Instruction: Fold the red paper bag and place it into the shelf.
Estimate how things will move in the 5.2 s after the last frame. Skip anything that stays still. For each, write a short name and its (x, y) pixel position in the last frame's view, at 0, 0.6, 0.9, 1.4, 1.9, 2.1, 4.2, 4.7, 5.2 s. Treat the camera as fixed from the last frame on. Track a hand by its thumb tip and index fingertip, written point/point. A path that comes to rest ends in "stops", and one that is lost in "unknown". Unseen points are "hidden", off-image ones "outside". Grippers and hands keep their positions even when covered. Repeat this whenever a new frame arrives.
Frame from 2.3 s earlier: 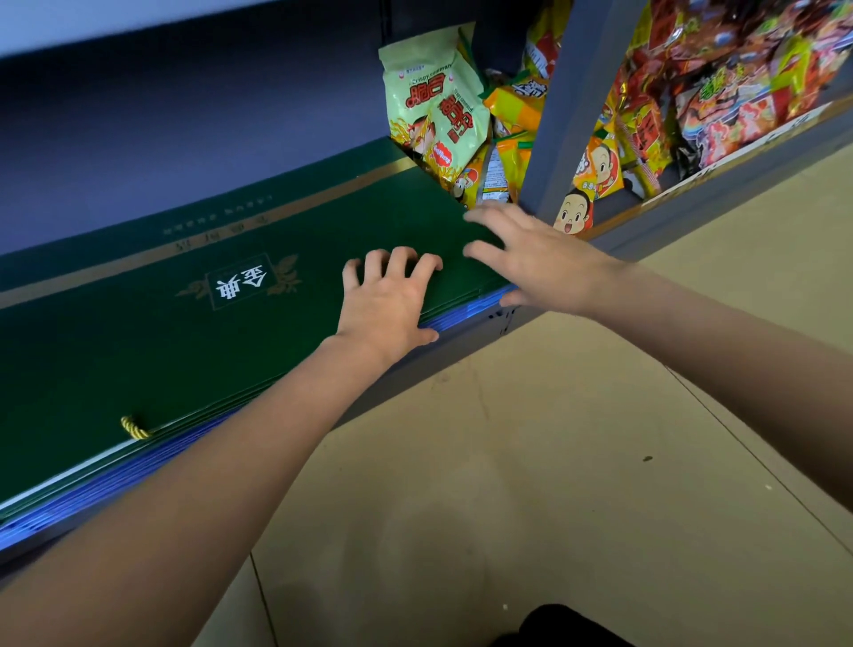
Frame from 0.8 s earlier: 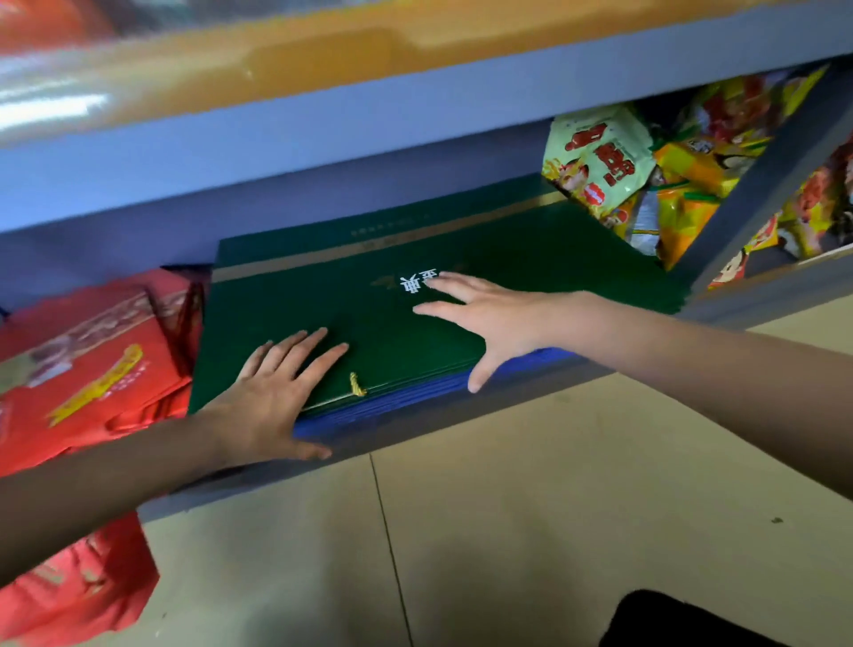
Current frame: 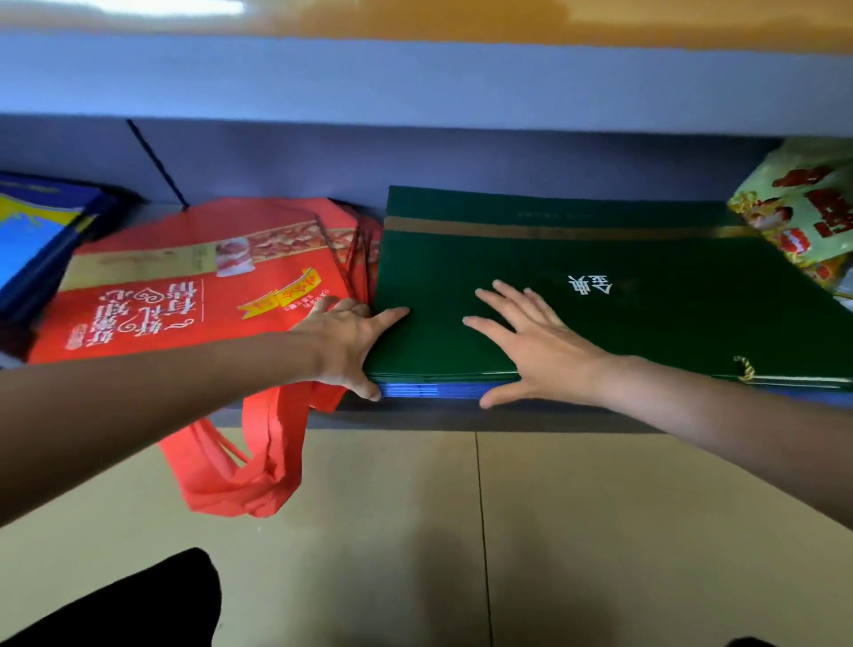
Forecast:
stack of red gift bags with handles: (207, 296) (207, 296) (207, 296) (207, 296) (207, 296) (228, 293) (261, 286) (261, 282) (258, 272)
left hand: (380, 396)/(407, 299) (390, 399)/(404, 301) (388, 400)/(409, 303) (383, 409)/(413, 290) (198, 404)/(173, 297) (172, 404)/(162, 307) (112, 379)/(151, 274) (130, 374)/(165, 281) (139, 373)/(160, 279)
right hand: (474, 401)/(458, 311) (484, 400)/(456, 312) (492, 397)/(454, 314) (488, 408)/(462, 302) (350, 370)/(343, 292) (318, 323)/(321, 257) (278, 406)/(301, 290) (332, 378)/(302, 286) (311, 311)/(286, 279)

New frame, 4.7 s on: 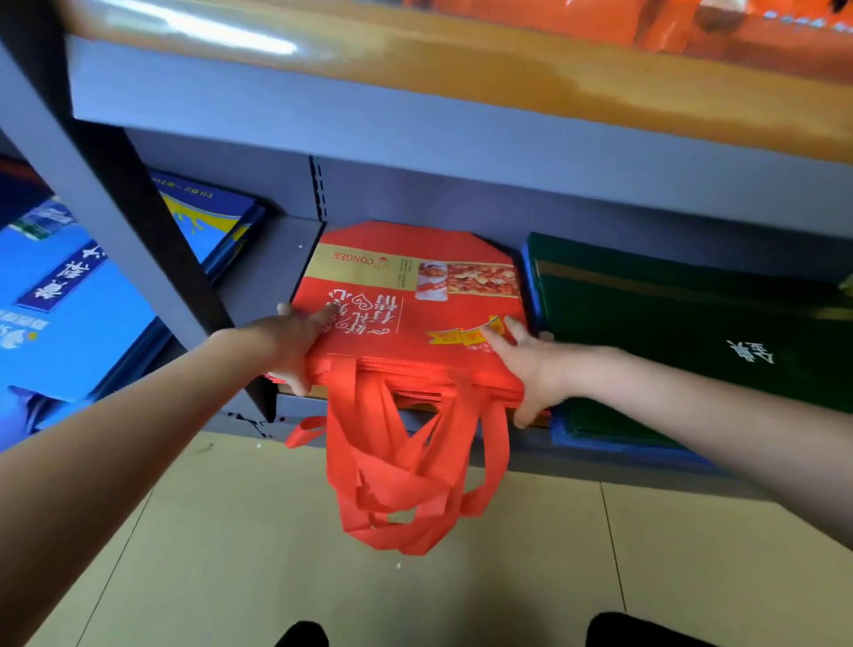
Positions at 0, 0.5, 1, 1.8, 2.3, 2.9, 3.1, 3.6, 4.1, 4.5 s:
stack of red gift bags with handles: (411, 310) (414, 299) (426, 331) (419, 317) (423, 316) (441, 331) (439, 327) (407, 288) (415, 310) (408, 309)
left hand: (303, 392)/(335, 301) (313, 392)/(333, 299) (309, 423)/(335, 319) (313, 424)/(342, 310) (309, 414)/(345, 308) (304, 402)/(348, 308) (313, 405)/(352, 302) (309, 382)/(310, 307) (310, 411)/(337, 307) (309, 416)/(339, 310)
right hand: (517, 420)/(479, 323) (511, 353)/(482, 318) (509, 459)/(505, 350) (502, 468)/(480, 342) (519, 407)/(483, 331) (518, 481)/(482, 378) (485, 498)/(479, 367) (521, 294)/(480, 277) (516, 401)/(476, 315) (500, 425)/(468, 320)

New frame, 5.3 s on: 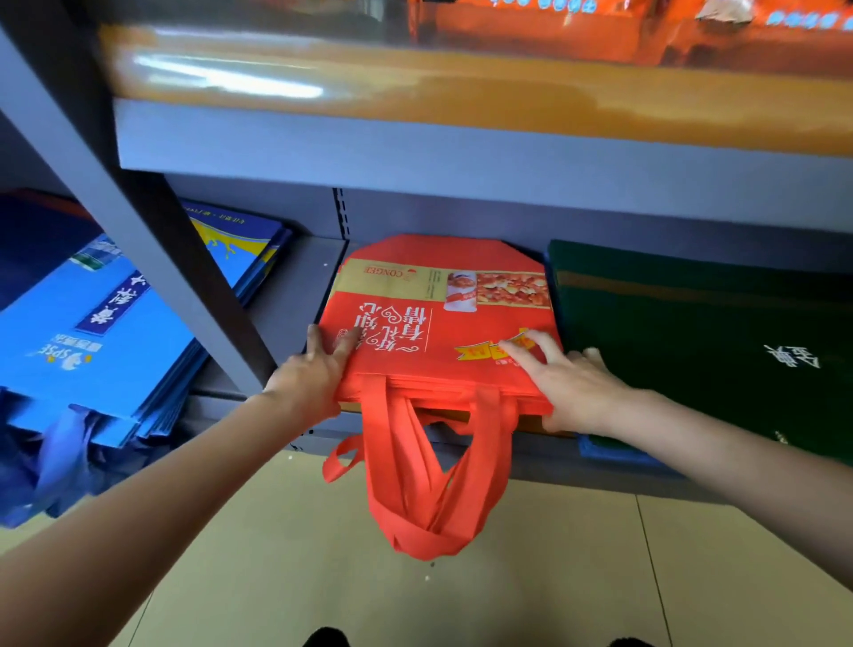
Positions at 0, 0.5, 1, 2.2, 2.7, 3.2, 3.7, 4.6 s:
stack of red gift bags with handles: (437, 317) (438, 315) (439, 311) (445, 318) (442, 317) (449, 331) (451, 321) (453, 318)
left hand: (337, 400)/(356, 319) (330, 397)/(357, 318) (329, 378)/(356, 319) (345, 414)/(366, 310) (337, 395)/(360, 316) (341, 435)/(361, 324) (344, 411)/(365, 310) (356, 403)/(363, 300)
right hand: (544, 414)/(500, 333) (540, 425)/(492, 329) (533, 391)/(507, 311) (549, 433)/(502, 327) (543, 416)/(498, 330) (551, 461)/(512, 345) (547, 434)/(514, 324) (573, 431)/(547, 330)

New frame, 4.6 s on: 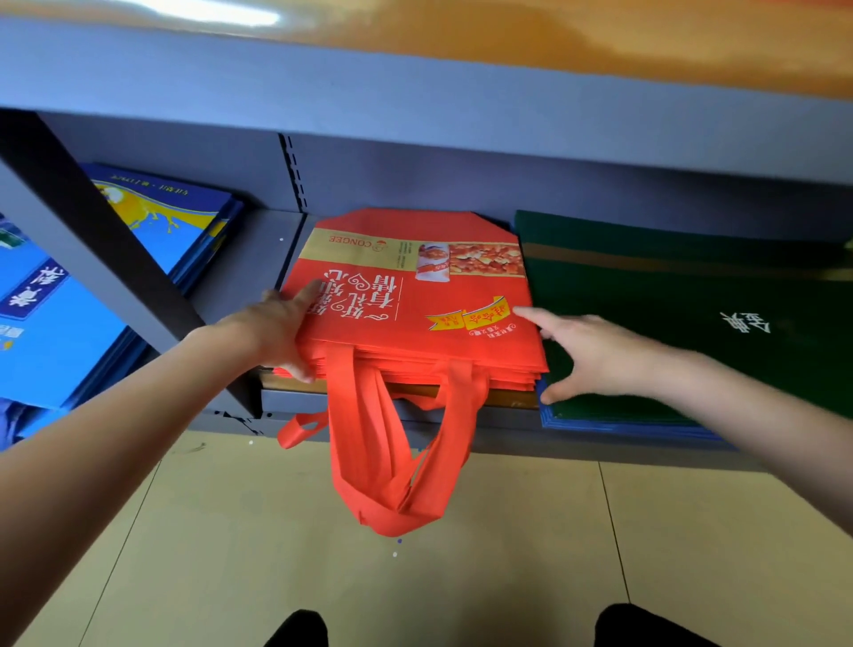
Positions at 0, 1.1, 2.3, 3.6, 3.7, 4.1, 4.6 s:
left hand: (314, 383)/(319, 275) (284, 387)/(297, 281) (285, 389)/(303, 286) (315, 392)/(345, 284) (305, 389)/(348, 296) (330, 354)/(346, 320) (318, 243)/(313, 259)
right hand: (535, 402)/(510, 301) (505, 409)/(495, 301) (502, 397)/(490, 301) (502, 387)/(471, 319) (505, 376)/(469, 316) (450, 372)/(446, 321) (452, 271)/(463, 292)

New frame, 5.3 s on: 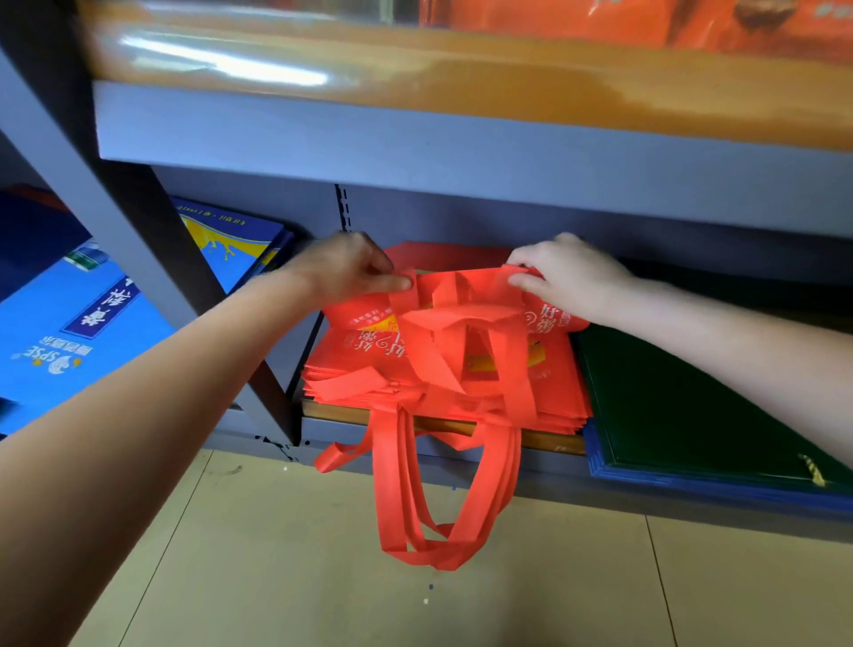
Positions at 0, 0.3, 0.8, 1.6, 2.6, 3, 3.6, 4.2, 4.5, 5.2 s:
left hand: (408, 288)/(390, 291) (398, 249)/(377, 226) (440, 319)/(448, 293) (431, 385)/(414, 320) (414, 352)/(430, 322) (438, 334)/(436, 267) (413, 392)/(432, 344) (414, 394)/(435, 345) (415, 336)/(416, 318) (423, 281)/(416, 268)
right hand: (504, 271)/(507, 270) (495, 257)/(505, 228) (518, 313)/(458, 294) (478, 314)/(460, 282) (497, 346)/(485, 282) (527, 256)/(520, 243) (503, 408)/(483, 361) (526, 406)/(501, 363) (541, 348)/(529, 326) (504, 341)/(517, 301)

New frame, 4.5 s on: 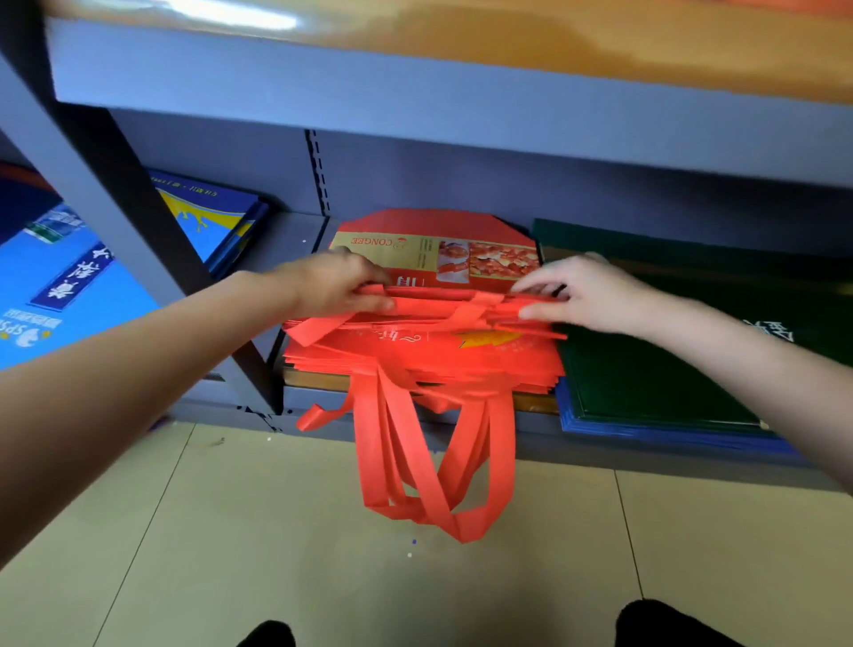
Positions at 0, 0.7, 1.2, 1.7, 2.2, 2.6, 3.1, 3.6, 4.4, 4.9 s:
stack of red gift bags with handles: (429, 300) (426, 301) (428, 293) (428, 296) (428, 301) (429, 299) (434, 290) (435, 289) (437, 284) (432, 298)
left hand: (393, 303)/(394, 286) (400, 246)/(393, 235) (379, 247)/(377, 183) (385, 258)/(366, 206) (400, 259)/(383, 248) (377, 251)/(361, 209) (386, 286)/(398, 240) (395, 317)/(421, 290) (427, 328)/(432, 280) (389, 352)/(404, 304)
right hand: (515, 312)/(504, 291) (479, 304)/(492, 266) (486, 231)/(513, 224) (465, 271)/(493, 229) (459, 281)/(474, 270) (483, 239)/(483, 203) (467, 332)/(436, 300) (466, 264)/(463, 204) (486, 227)/(505, 167) (482, 373)/(461, 327)

